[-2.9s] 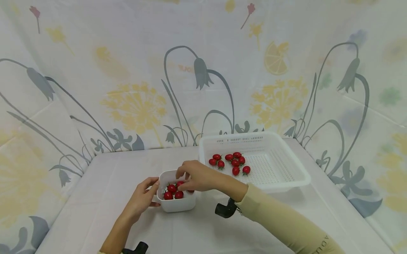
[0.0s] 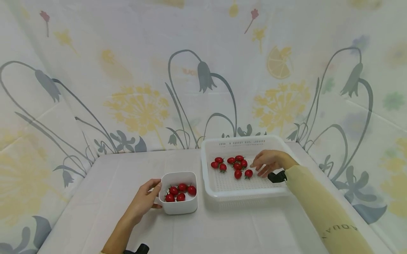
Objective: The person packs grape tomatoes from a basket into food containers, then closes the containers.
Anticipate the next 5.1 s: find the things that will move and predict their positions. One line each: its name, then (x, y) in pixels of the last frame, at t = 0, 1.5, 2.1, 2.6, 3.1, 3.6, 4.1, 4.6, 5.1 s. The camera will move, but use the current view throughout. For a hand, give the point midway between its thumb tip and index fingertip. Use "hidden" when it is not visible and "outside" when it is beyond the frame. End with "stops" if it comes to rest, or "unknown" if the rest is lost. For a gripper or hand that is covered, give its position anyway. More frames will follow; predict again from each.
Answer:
red grape tomato: (249, 174) (244, 170) (246, 168) (243, 164) (242, 162) (239, 159) (233, 159) (226, 161) (218, 164)
right hand: (252, 166) (243, 167) (245, 165) (243, 161) (242, 159) (240, 156) (234, 159) (227, 160) (220, 163)

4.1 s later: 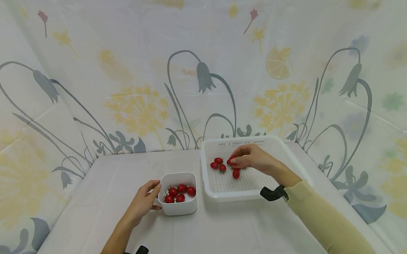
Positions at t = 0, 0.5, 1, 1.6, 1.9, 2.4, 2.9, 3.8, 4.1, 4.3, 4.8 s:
red grape tomato: (233, 159) (225, 162) (218, 164) (212, 167) (209, 169) (200, 174) (195, 177) (187, 184) (182, 188) (178, 190) (171, 193)
right hand: (233, 160) (227, 161) (220, 164) (214, 167) (211, 168) (202, 172) (197, 175) (187, 184) (183, 187) (178, 189) (172, 192)

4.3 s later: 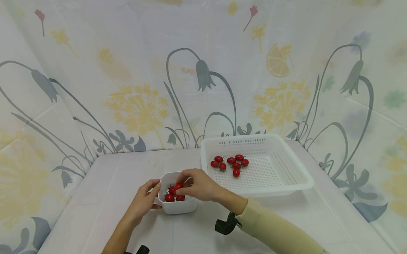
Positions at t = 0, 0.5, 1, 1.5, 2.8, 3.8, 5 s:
red grape tomato: (178, 189) (171, 192) (169, 192) (169, 193) (170, 195) stops
right hand: (178, 188) (172, 191) (170, 190) (169, 192) (169, 189) (201, 177) (243, 153)

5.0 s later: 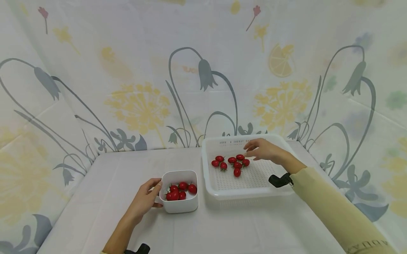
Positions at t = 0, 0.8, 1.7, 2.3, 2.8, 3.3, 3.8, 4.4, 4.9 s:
red grape tomato: (246, 162) (246, 162) (246, 163) (246, 161) (244, 155) (240, 152) (234, 151) (225, 154) (213, 160)
right hand: (245, 153) (249, 157) (245, 164) (245, 159) (243, 155) (240, 152) (234, 152) (226, 153) (214, 160)

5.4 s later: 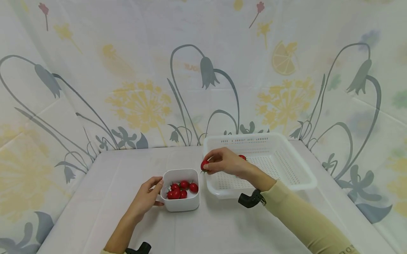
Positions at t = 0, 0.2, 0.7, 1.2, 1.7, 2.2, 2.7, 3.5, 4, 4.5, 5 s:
red grape tomato: (205, 165) (201, 169) (195, 173) (188, 179) (178, 184) (173, 188) (175, 190) (181, 194) stops
right hand: (206, 166) (202, 168) (196, 172) (188, 179) (178, 184) (173, 187) (172, 193) (176, 184) (201, 171) (227, 155) (240, 146)

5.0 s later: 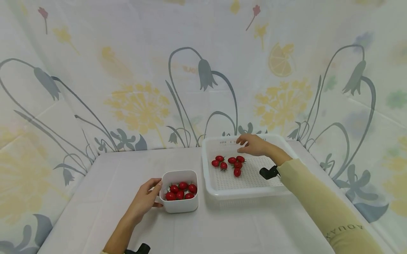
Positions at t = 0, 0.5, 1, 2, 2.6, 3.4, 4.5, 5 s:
red grape tomato: (240, 159) (240, 159) (240, 159) (241, 158) (242, 156) (241, 154) (223, 158) (209, 161)
right hand: (238, 147) (239, 149) (239, 155) (241, 158) (243, 156) (242, 154) (222, 158) (211, 161)

